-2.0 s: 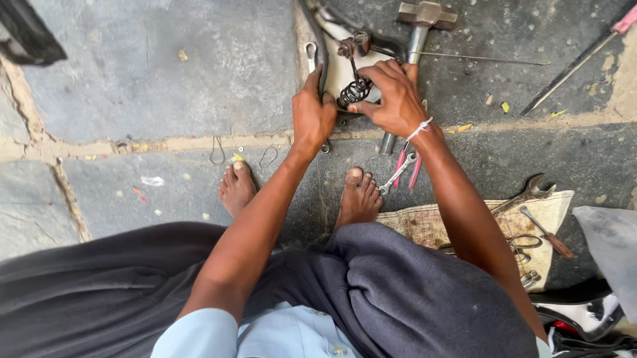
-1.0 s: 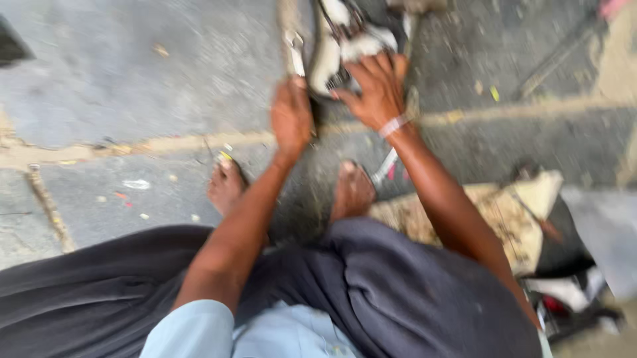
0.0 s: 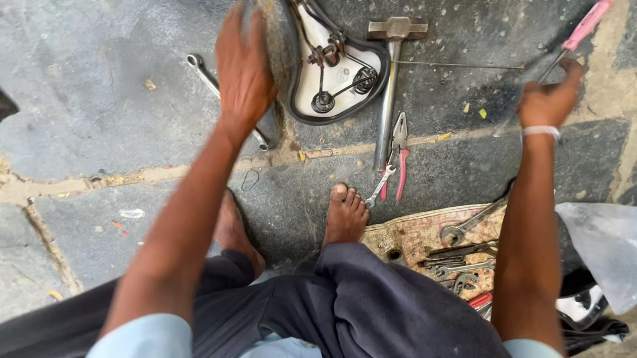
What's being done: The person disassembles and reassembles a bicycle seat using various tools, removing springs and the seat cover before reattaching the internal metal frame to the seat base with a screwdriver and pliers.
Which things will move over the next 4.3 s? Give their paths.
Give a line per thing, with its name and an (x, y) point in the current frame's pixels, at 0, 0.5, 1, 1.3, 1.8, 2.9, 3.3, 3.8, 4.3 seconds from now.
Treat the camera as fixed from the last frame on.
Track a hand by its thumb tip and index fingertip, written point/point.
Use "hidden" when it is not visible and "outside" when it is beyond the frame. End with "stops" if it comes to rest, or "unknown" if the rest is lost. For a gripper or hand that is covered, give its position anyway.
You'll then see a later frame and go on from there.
old black bicycle seat with white underside: (330, 68) (321, 87) (304, 48) (304, 49) (309, 52) (305, 50) (304, 51) (305, 51) (308, 56)
metal seat frame with coil springs: (332, 65) (318, 87) (298, 46) (299, 47) (303, 49) (303, 42) (301, 48) (299, 45) (301, 51)
long screwdriver with pink handle: (557, 60) (573, 172) (389, 135) (397, 108) (393, 106) (391, 100) (411, 101) (391, 105) (383, 122)
left hand: (250, 61)/(254, 9) (296, 107)/(285, 57) (288, 87)/(252, 49) (276, 87)/(260, 54) (281, 87)/(262, 53) (278, 84)/(265, 52) (279, 82)/(263, 44) (270, 86)/(256, 49) (273, 87)/(258, 46)
right hand: (535, 92)/(563, 69) (586, 152)/(591, 147) (406, 168)/(410, 146) (431, 134)/(422, 114) (425, 127)/(414, 106) (427, 127)/(417, 100) (437, 113)/(427, 93) (412, 137)/(417, 115) (402, 153)/(407, 128)

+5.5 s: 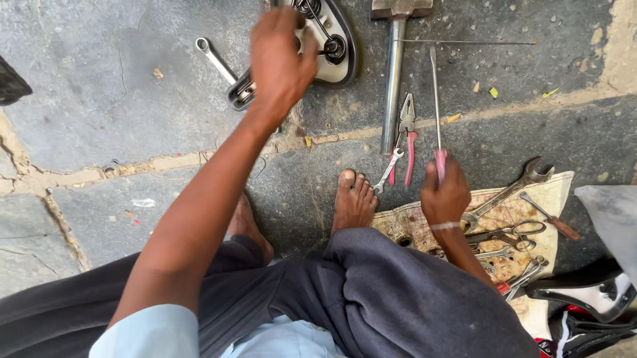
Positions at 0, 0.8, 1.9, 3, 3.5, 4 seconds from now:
old black bicycle seat with white underside: (314, 52) (303, 51) (301, 55) hidden (298, 53) (301, 56)
long screwdriver with pink handle: (438, 124) (427, 89) (427, 89) (390, 126) (394, 110) (401, 103)
left hand: (305, 40)/(299, 29) (339, 41)/(323, 47) (331, 26)/(315, 44) unknown
right hand: (430, 163)/(440, 156) (347, 35)/(352, 28) (410, 111)/(441, 96) (441, 167)/(410, 129) (414, 127)/(390, 101) (410, 118)/(384, 92)

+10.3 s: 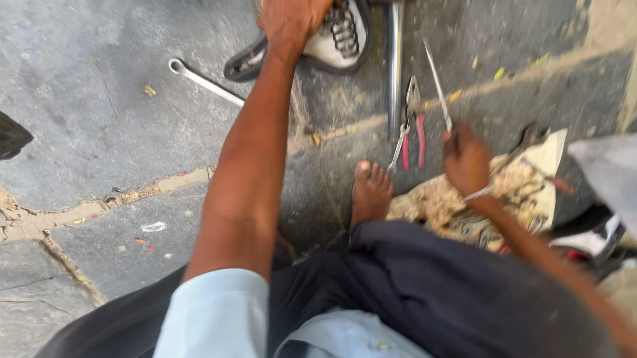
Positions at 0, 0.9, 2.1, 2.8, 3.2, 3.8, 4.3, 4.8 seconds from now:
old black bicycle seat with white underside: (317, 38) (372, 71) (424, 71) (426, 73) (424, 80) (422, 80) (433, 69) (395, 67)
metal seat frame with coil springs: (318, 30) (338, 68) (401, 75) (401, 80) (403, 84) (402, 82) (401, 79) (385, 77)
long screwdriver with pink handle: (444, 107) (447, 131) stops
left hand: outside/(305, 5) (310, 64)/(327, 80) (208, 74)/(187, 62) (362, 74)/(361, 39) (430, 71)/(425, 34) (426, 72)/(419, 36) (388, 80)/(368, 36) (292, 79)/(290, 64)
right hand: (445, 133)/(452, 135) (365, 128)/(389, 75) (410, 126)/(410, 105) (419, 129)/(405, 109) (404, 140)/(400, 115) (401, 140)/(405, 114) (410, 126)/(441, 74) (400, 121)/(433, 70)

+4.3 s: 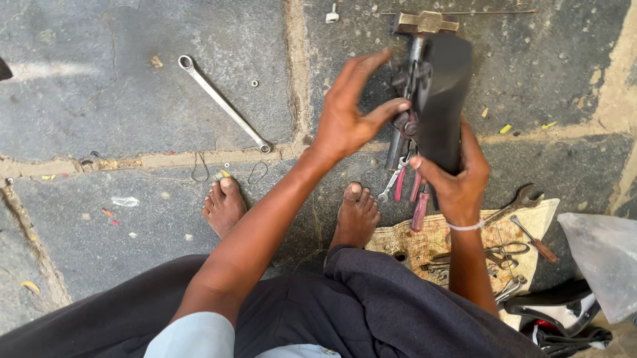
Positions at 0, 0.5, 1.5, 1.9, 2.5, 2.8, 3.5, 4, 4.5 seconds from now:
old black bicycle seat with white underside: (441, 104) (407, 93) (424, 91) (449, 96) (515, 83) stops
metal seat frame with coil springs: (408, 107) (391, 100) (361, 87) (303, 62) (319, 85) (327, 87) (336, 104) (345, 118) (344, 147)
left hand: (395, 104)/(386, 57) (302, 79)/(304, 64) (360, 73)/(360, 57) (318, 49)/(315, 46) (318, 71)/(344, 38) (330, 82)/(352, 52) (221, 78)/(209, 59) outside outside
right hand: (406, 154)/(446, 112) (397, 148)/(440, 106) (389, 153)/(436, 110) (412, 149)/(468, 122) (501, 130)/(518, 123) (455, 136)/(462, 127) (353, 135)/(347, 155) (350, 152)/(352, 172) (360, 185)/(373, 205)

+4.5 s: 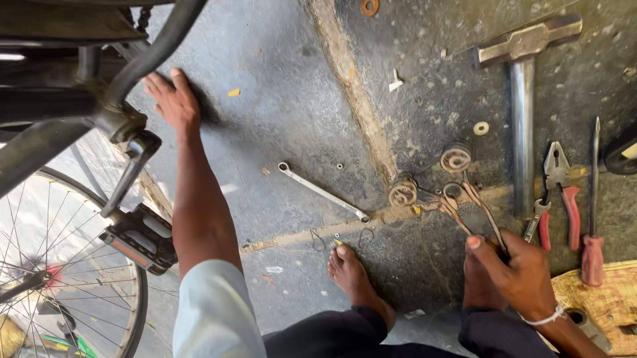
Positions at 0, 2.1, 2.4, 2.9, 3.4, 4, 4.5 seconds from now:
metal seat frame with coil springs: (450, 194) (416, 173) stops
new black bicycle seat with glossy pale underside: hidden outside outside outside (472, 127) (367, 260) (356, 220)
left hand: (178, 72)/(151, 70) (291, 213)/(285, 199) (270, 206)/(264, 193) (285, 222)/(282, 200) (291, 189)/(301, 190) (361, 191)/(380, 206) (355, 181)/(382, 191)
right hand: (474, 242)/(497, 261) outside outside (628, 151)/(569, 142) (507, 215)/(505, 176) (453, 247)/(412, 205) (378, 276)/(361, 262)

